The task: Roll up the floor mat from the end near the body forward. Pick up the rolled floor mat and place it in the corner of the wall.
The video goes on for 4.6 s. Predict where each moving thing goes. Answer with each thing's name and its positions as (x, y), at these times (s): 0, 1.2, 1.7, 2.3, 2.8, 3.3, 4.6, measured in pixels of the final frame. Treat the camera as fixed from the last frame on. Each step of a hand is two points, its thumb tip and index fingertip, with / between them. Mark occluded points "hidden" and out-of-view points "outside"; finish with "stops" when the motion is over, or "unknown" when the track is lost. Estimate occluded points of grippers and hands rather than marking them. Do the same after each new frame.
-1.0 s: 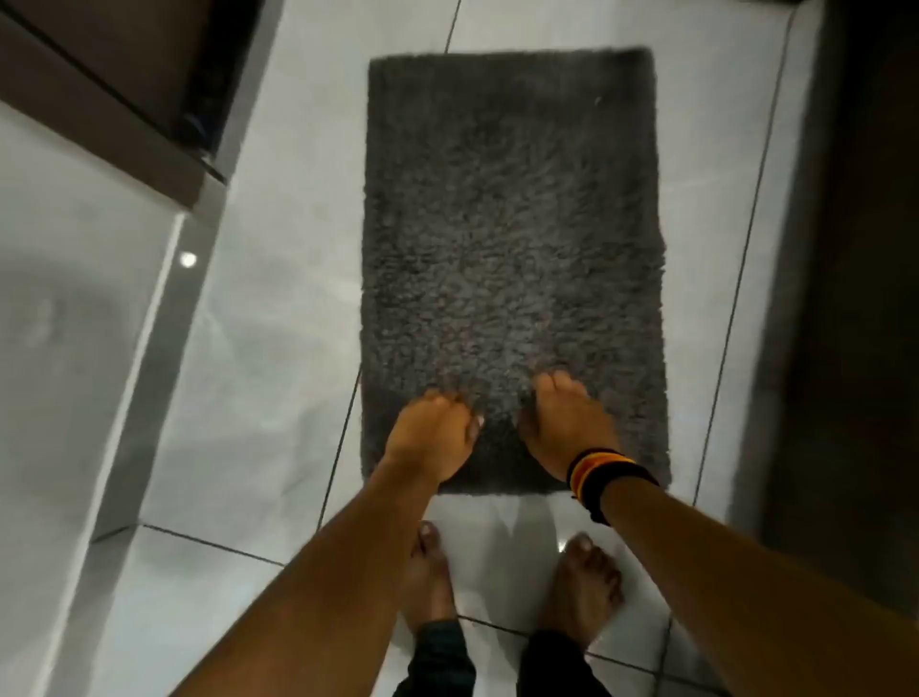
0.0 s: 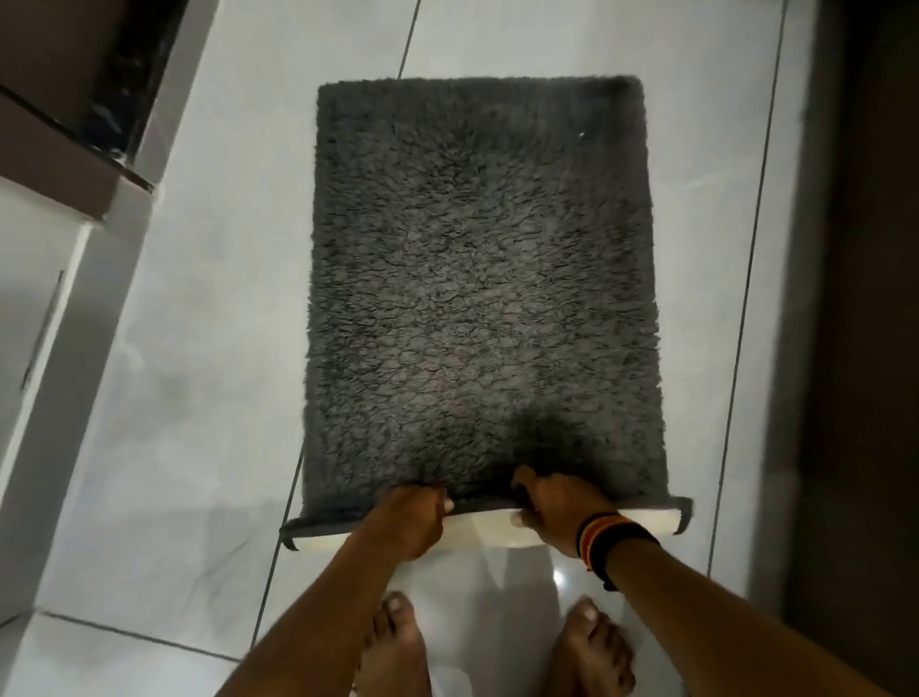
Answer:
gray shaggy floor mat: (484, 309) (482, 278) (478, 244) (485, 196) (487, 139) (484, 78) outside
left hand: (445, 502)/(438, 513) (465, 495)/(464, 442) (468, 447)/(468, 392) (480, 352)/(476, 296) (488, 211)/(472, 159) (503, 135)/(493, 97) unknown
right hand: (517, 510)/(519, 484) (546, 449)/(527, 398) (512, 420)/(516, 360) (516, 347)/(530, 282) (521, 294)/(545, 231) (536, 110)/(563, 62) unknown

